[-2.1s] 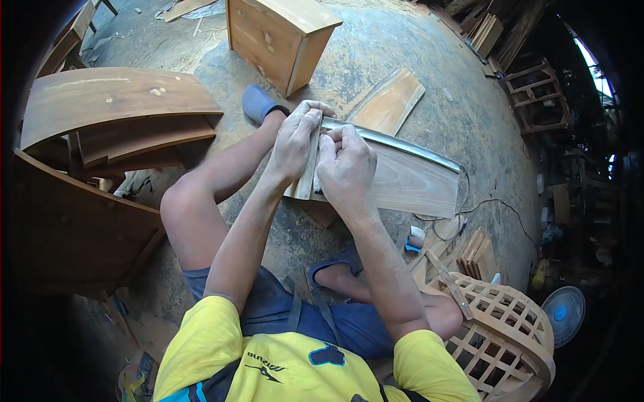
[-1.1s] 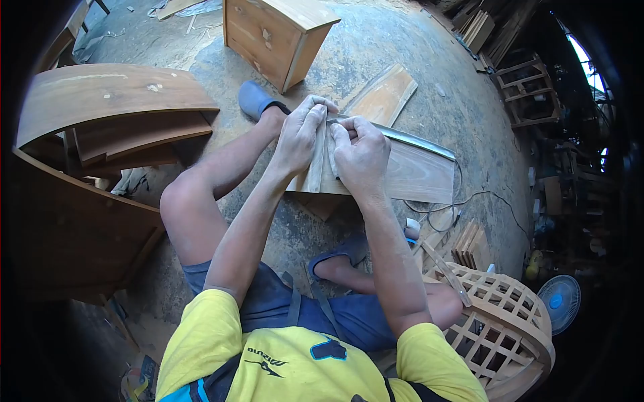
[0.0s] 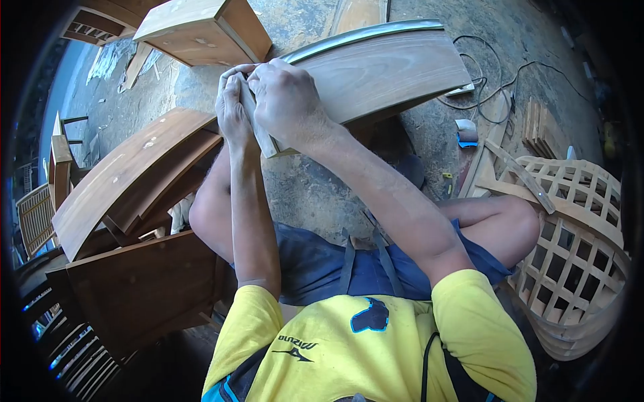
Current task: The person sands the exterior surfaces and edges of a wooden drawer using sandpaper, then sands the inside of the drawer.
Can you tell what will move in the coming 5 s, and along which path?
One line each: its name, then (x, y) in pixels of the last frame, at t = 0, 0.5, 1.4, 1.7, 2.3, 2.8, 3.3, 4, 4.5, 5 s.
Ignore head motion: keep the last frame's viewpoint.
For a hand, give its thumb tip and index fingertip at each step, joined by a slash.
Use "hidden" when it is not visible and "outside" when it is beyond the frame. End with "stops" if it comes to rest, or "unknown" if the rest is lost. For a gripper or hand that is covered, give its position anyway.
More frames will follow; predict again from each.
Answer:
wooden drawer: (357, 80) (349, 85) (350, 83) (342, 86) (338, 83) (333, 87) (322, 80) (332, 88) (343, 90) (350, 92)
folded sandpaper: (254, 95) (287, 134) (253, 85) (271, 113) (270, 109) (266, 110) (293, 129) (290, 171) (394, 114) (421, 104)
right hand: (257, 91)/(260, 89) (294, 132)/(295, 131) (249, 65)/(250, 66) (256, 84)/(266, 86) (261, 78)/(272, 82) (256, 86)/(263, 87) (280, 102)/(285, 101) (286, 143)/(286, 139) (382, 89)/(385, 91) (421, 78)/(426, 81)

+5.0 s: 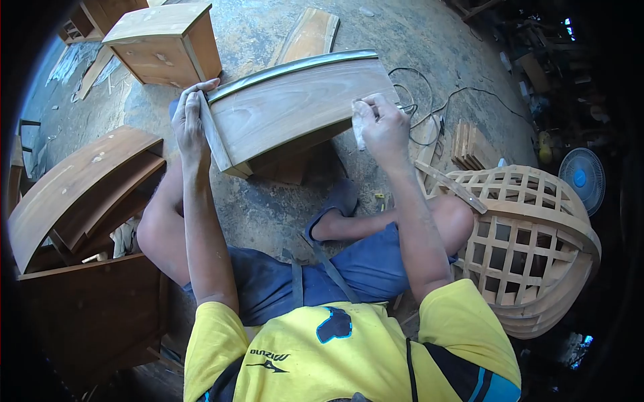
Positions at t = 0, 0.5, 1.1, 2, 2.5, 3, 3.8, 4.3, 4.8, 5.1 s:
wooden drawer: (297, 116) (292, 108) (280, 108) (295, 103) (280, 107) (295, 103) (275, 108) (295, 106) (302, 102) (286, 111)
folded sandpaper: (358, 126) (220, 123) (243, 178) (218, 133) (245, 181) (217, 127) (247, 191) (226, 135) (233, 123) (351, 76)
left hand: (192, 94)/(212, 85) (189, 93)/(209, 84) (189, 97)/(212, 91) (193, 98)/(209, 105) stops
right hand: (359, 104)/(364, 106) (217, 104)/(221, 103) (234, 149)/(233, 141) (207, 105)/(212, 102) (235, 153)/(233, 148) (211, 111)/(210, 107) (235, 171)/(234, 164) (225, 107)/(231, 107) (235, 96)/(242, 96) (350, 61)/(354, 68)

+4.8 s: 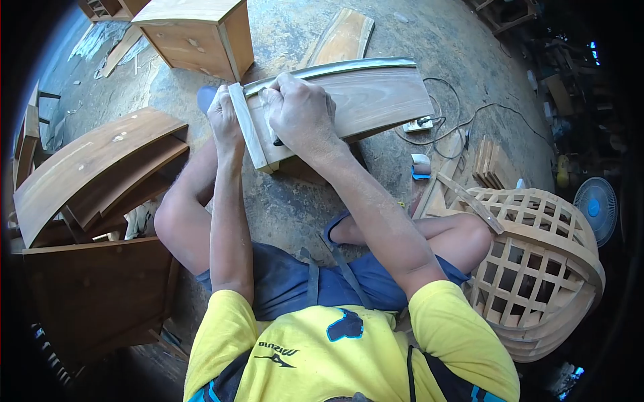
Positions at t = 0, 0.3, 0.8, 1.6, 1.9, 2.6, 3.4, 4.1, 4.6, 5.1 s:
wooden drawer: (340, 106) (323, 112) (321, 114) (329, 103) (329, 105) (336, 106) (328, 111) (324, 112) (325, 110) (326, 104)
folded sandpaper: (270, 119) (390, 84) (391, 86) (295, 134) (303, 157) (262, 127) (419, 87) (392, 125) (354, 137) (289, 165)
right hand: (275, 92)/(281, 93) (392, 70)/(394, 77) (394, 70)/(399, 74) (286, 113)/(292, 114) (299, 137)/(303, 136) (261, 101)/(267, 102) (419, 70)/(422, 76) (403, 106)/(404, 111) (362, 116)/(365, 118) (283, 138)/(283, 134)

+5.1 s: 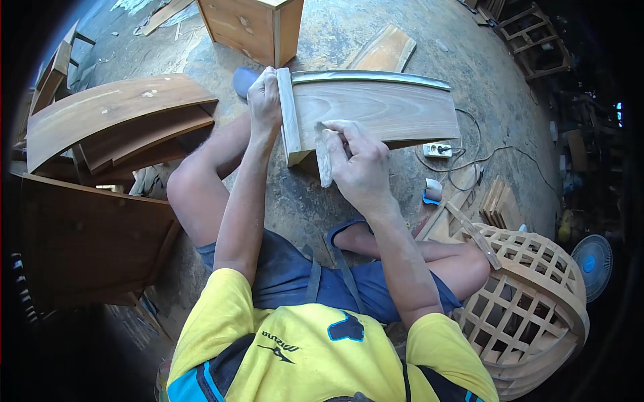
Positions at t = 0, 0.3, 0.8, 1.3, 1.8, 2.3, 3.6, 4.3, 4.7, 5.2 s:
wooden drawer: (362, 111) (368, 113) (379, 112) (382, 107) (362, 110) (362, 110) (351, 115) (354, 113) (360, 110) (366, 110)
folded sandpaper: (323, 156) (303, 127) (287, 122) (296, 147) (344, 149) (336, 208) (288, 113) (367, 110) (312, 102) (342, 133)
left hand: (268, 69)/(283, 85) (269, 69)/(283, 85) (272, 70)/(283, 82) (274, 68)/(284, 81) (302, 137)/(301, 132) (332, 228)/(336, 207) (275, 140)/(306, 127) (377, 134)/(401, 109) (336, 118)/(345, 89) (358, 160)/(380, 134)
right hand: (324, 130)/(324, 125) (304, 100)/(306, 102) (274, 88)/(282, 83) (276, 114)/(284, 109) (343, 117)/(343, 114) (343, 221)/(352, 208) (361, 105)/(373, 102) (440, 118)/(451, 118) (439, 124)/(447, 117) (455, 137)/(452, 123)

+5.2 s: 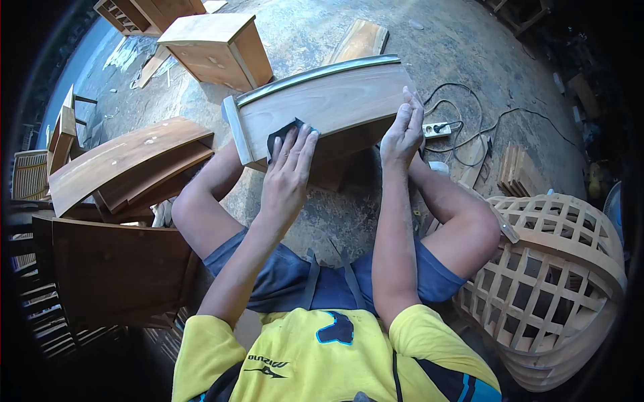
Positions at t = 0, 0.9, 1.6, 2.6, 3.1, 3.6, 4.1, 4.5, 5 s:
wooden drawer: (322, 109) (322, 114) (306, 115) (312, 118) (318, 127) (299, 87) (287, 82) (287, 84) (289, 87)
folded sandpaper: (286, 137) (265, 132) (278, 114) (382, 102) (395, 152) (351, 130) (351, 120) (357, 118) (338, 129)
left hand: (311, 158)/(322, 127) (291, 153)/(289, 123) (200, 128)/(199, 109) (231, 108)/(230, 91) (268, 174)/(230, 96) (248, 98)/(232, 67) (242, 84)/(225, 65) stops
right hand: (409, 106)/(406, 93) (403, 103)/(404, 92) (269, 126)/(281, 127) (389, 116)/(390, 99) (401, 148)/(396, 149) (341, 137)/(338, 124) (334, 127)/(333, 121) (342, 128)/(343, 124) (323, 139)/(323, 134)

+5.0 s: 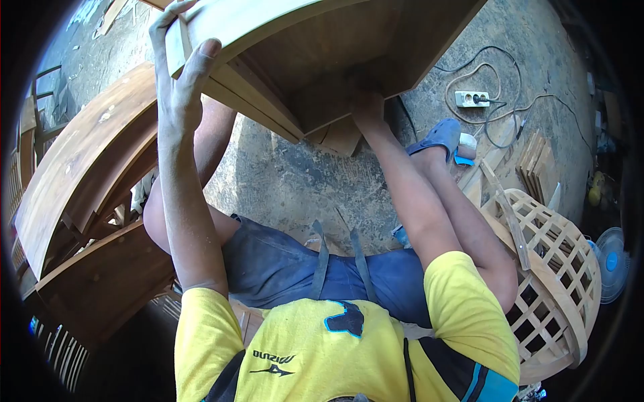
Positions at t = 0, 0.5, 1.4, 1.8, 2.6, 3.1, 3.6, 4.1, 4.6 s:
wooden drawer: (320, 48) (319, 48) (316, 60) (314, 41) (305, 45) (319, 38) (315, 41) (315, 37) (322, 42)
folded sandpaper: (362, 80) (310, 100) (316, 120) (307, 94) (389, 54) (321, 91) (360, 69) (344, 78) (360, 74)
left hand: (214, 47)/(189, 4) (214, 48)/(185, 7) (209, 48)/(187, 11) (219, 49)/(185, 9) (218, 53)/(182, 11) (224, 55)/(182, 10) (230, 63)/(181, 12) (230, 60)/(181, 12) (223, 59)/(183, 11)
right hand: (341, 91)/(340, 83) (304, 100)/(296, 88) (315, 118)/(307, 108) (312, 101)/(309, 93) (371, 62)/(369, 56) (320, 83)/(323, 75) (351, 60)/(356, 60) (344, 59)/(349, 59) (355, 62)/(357, 62)

